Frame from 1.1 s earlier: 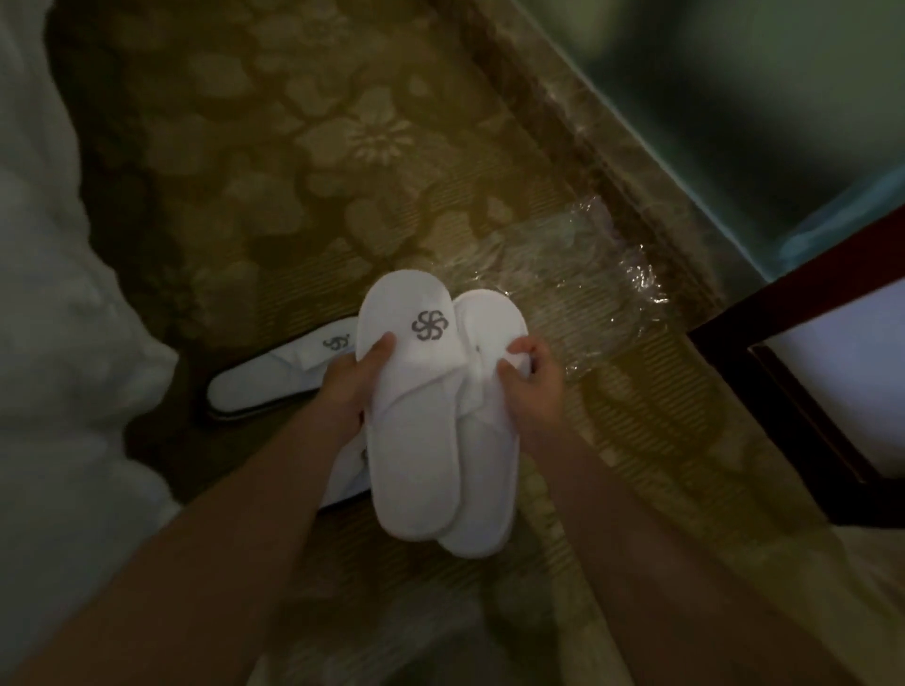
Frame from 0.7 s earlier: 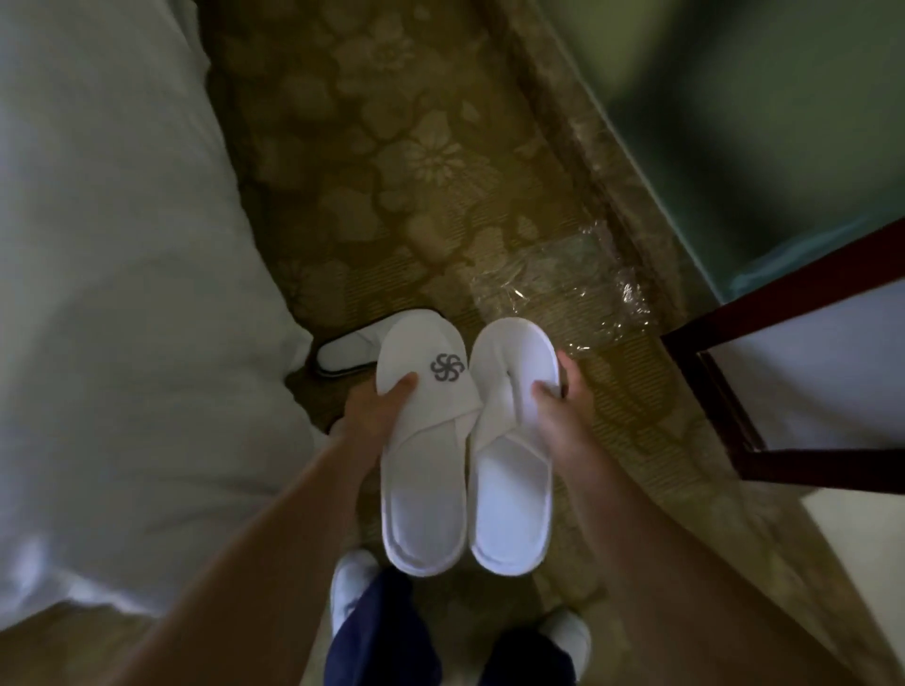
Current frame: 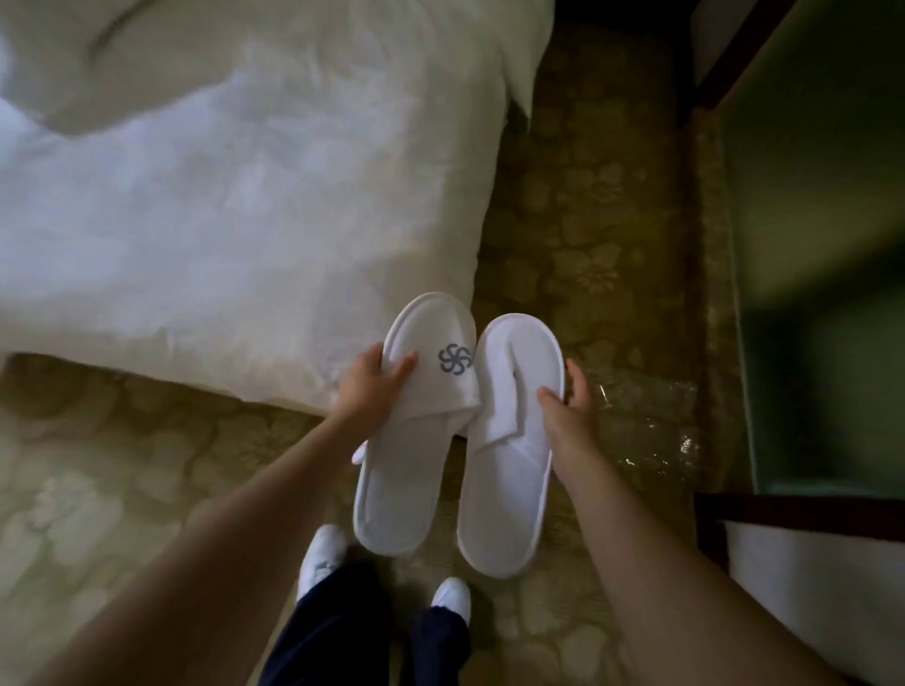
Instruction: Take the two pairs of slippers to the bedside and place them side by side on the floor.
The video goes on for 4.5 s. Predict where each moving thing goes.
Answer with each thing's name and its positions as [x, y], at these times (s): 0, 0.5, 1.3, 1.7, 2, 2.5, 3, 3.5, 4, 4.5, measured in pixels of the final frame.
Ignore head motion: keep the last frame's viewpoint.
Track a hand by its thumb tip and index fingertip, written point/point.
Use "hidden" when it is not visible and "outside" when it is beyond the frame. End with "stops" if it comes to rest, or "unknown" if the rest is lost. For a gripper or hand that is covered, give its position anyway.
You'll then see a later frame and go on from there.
white slipper with gray flower logo: [413, 423] [147, 512] outside outside outside outside outside outside outside outside
white slipper with folded upper: [511, 444] [276, 482] outside outside outside outside outside outside outside outside
left hand: [412, 351]/[403, 358] [117, 440]/[115, 461] outside outside outside outside outside outside outside outside
right hand: [542, 387]/[567, 358] [278, 427]/[303, 386] outside outside outside outside outside outside outside outside

